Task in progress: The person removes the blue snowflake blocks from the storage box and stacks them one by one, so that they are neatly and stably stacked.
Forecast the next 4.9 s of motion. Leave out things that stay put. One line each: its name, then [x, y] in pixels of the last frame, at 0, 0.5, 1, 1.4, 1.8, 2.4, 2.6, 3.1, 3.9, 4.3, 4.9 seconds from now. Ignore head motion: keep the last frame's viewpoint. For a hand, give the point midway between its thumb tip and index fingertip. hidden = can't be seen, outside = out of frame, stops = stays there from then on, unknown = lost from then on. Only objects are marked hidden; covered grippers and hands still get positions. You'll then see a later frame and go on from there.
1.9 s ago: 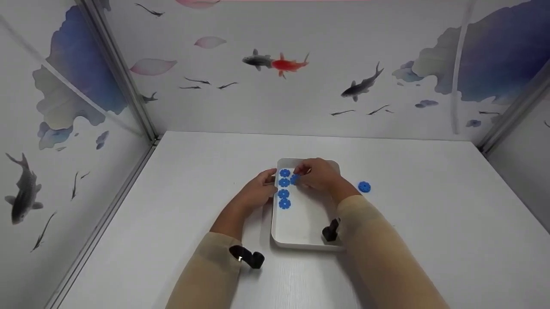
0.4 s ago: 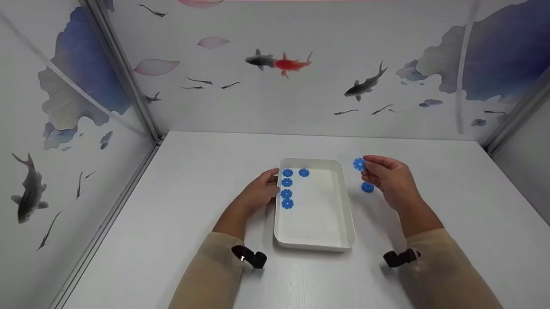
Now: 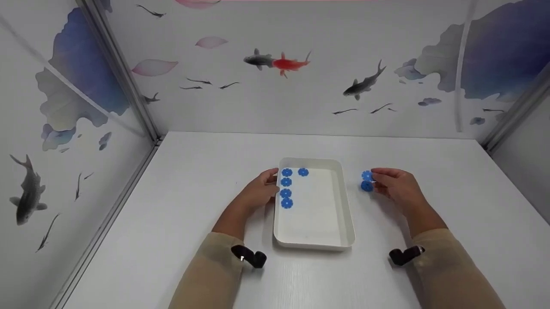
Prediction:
right hand: [374, 173] [375, 181] [376, 181] [376, 182] [376, 182] [366, 170] [347, 167] [320, 153] [316, 161] [312, 165] [309, 169]

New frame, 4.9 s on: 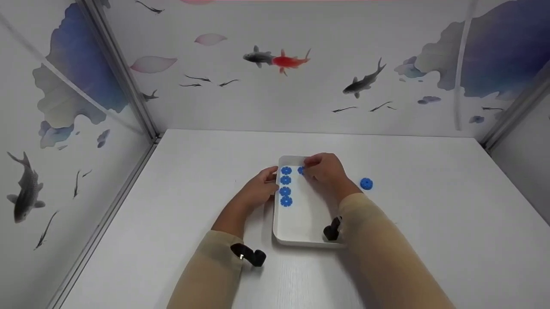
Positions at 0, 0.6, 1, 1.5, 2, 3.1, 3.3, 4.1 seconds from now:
blue snowflake block: [302, 170] [301, 172] [301, 175] [303, 172] [303, 165] [361, 165] [368, 169] [368, 179]
right hand: [308, 167] [307, 170] [304, 175] [306, 171] [309, 162] [367, 164] [375, 168] [375, 178]

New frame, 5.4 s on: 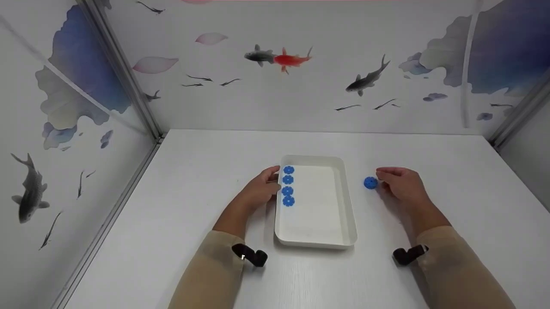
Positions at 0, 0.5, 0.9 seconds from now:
right hand: [378, 173] [348, 170] [324, 165]

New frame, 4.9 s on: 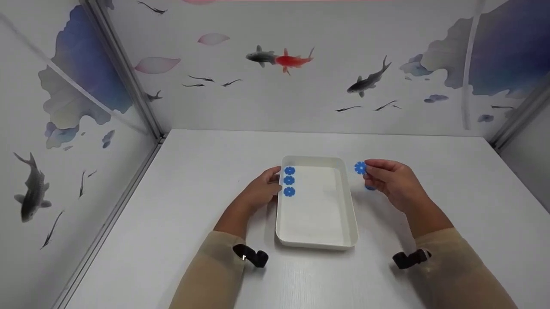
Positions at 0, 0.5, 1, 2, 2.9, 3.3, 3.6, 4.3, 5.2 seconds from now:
blue snowflake block: [361, 167] [375, 177] [374, 181] [372, 182] hidden hidden hidden [372, 182] [372, 182]
right hand: [367, 166] [382, 176] [382, 179] [381, 179] [361, 168] [336, 169] [316, 166] [298, 175] [293, 192]

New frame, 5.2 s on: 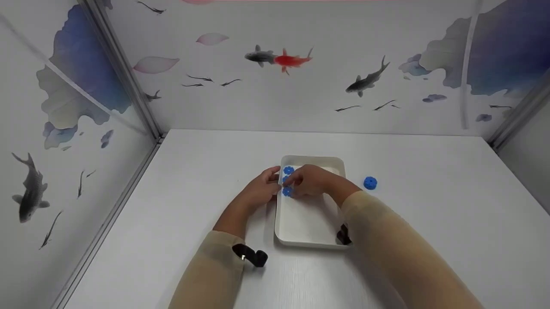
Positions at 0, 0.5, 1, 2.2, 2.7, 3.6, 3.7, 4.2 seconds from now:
blue snowflake block: [287, 191] [292, 188] [312, 165] [373, 177] [372, 180] [371, 181] [371, 181] hidden
right hand: [292, 192] [298, 187] [315, 164] [379, 174] [378, 176] [379, 175] [379, 174] [361, 167]

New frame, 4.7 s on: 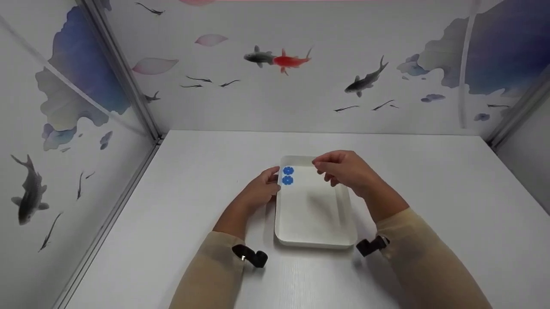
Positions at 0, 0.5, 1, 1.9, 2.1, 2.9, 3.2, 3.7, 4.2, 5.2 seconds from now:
blue snowflake block: [287, 180] [287, 180] [287, 180] [287, 181] [290, 177] [331, 161] [350, 166] [372, 173] [372, 178] [370, 180]

